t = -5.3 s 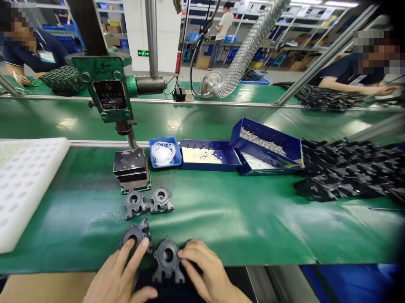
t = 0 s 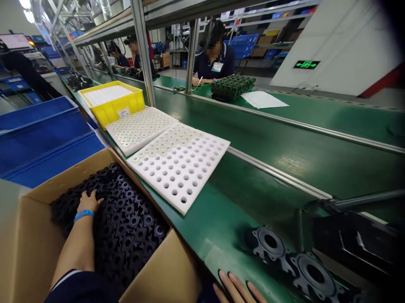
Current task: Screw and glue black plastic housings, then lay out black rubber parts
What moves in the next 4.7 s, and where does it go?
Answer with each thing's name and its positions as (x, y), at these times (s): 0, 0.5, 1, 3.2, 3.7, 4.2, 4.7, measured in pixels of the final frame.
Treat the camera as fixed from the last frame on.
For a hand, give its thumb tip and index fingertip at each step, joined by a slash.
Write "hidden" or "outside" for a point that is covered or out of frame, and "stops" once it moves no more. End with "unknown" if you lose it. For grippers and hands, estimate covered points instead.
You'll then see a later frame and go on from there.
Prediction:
black plastic housing: hidden hidden (216, 263) hidden outside stops
black plastic housing: hidden hidden (240, 299) hidden outside stops
black plastic housing: hidden hidden hidden hidden hidden (155, 221) (226, 232)
black plastic housing: hidden hidden hidden hidden hidden (171, 235) (236, 259)

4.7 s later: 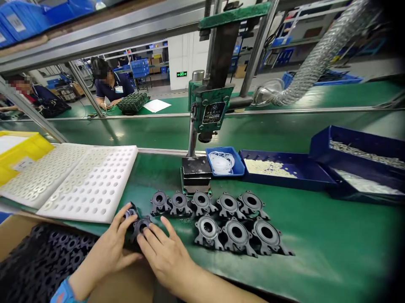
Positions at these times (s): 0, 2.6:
black plastic housing: (143, 228) (210, 223)
left hand: (135, 242)/(136, 216) (195, 196)/(176, 167)
right hand: (144, 249)/(139, 236) (358, 180)/(355, 176)

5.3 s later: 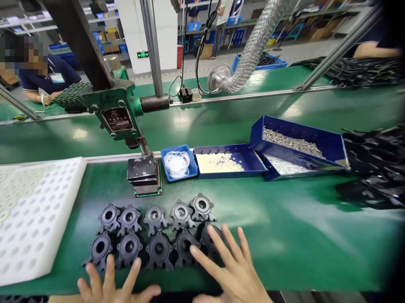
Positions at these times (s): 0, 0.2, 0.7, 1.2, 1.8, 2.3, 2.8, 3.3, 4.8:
black plastic housing: (211, 237) (208, 237) (201, 229) (208, 225) stops
black plastic housing: (186, 245) (184, 245) (181, 233) (185, 236) (185, 236) (185, 236) (185, 236) hidden hidden
black plastic housing: (101, 247) (100, 249) (98, 241) (100, 234) stops
black plastic housing: (129, 247) (129, 249) (128, 237) (130, 232) stops
bunch of white sealing rings: hidden hidden hidden (174, 163) (177, 162) (173, 163) (184, 227) (194, 243) (203, 263)
right hand: (195, 296)/(192, 246) (183, 282)/(176, 234) (178, 264)/(173, 222) (178, 165)/(181, 162) (180, 153)/(183, 155) (178, 160)/(179, 168) (191, 233)/(185, 227) (212, 248)/(206, 239) (221, 252)/(217, 237)

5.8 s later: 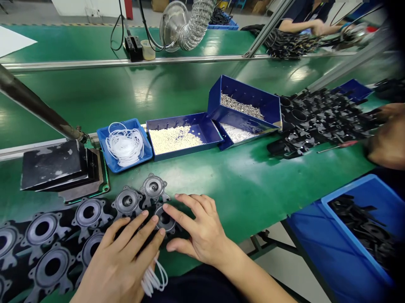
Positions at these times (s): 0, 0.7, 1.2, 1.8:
bunch of white sealing rings: (154, 277) (155, 275) (142, 275) (140, 234)
white sealing ring: hidden hidden (162, 256) (152, 183)
left hand: (156, 251)/(166, 234) (150, 252)/(166, 233) (142, 253)/(157, 246) (126, 220)/(145, 211)
right hand: (167, 251)/(165, 207) (166, 267)/(165, 261) (171, 252)/(172, 251) (167, 192)/(160, 193)

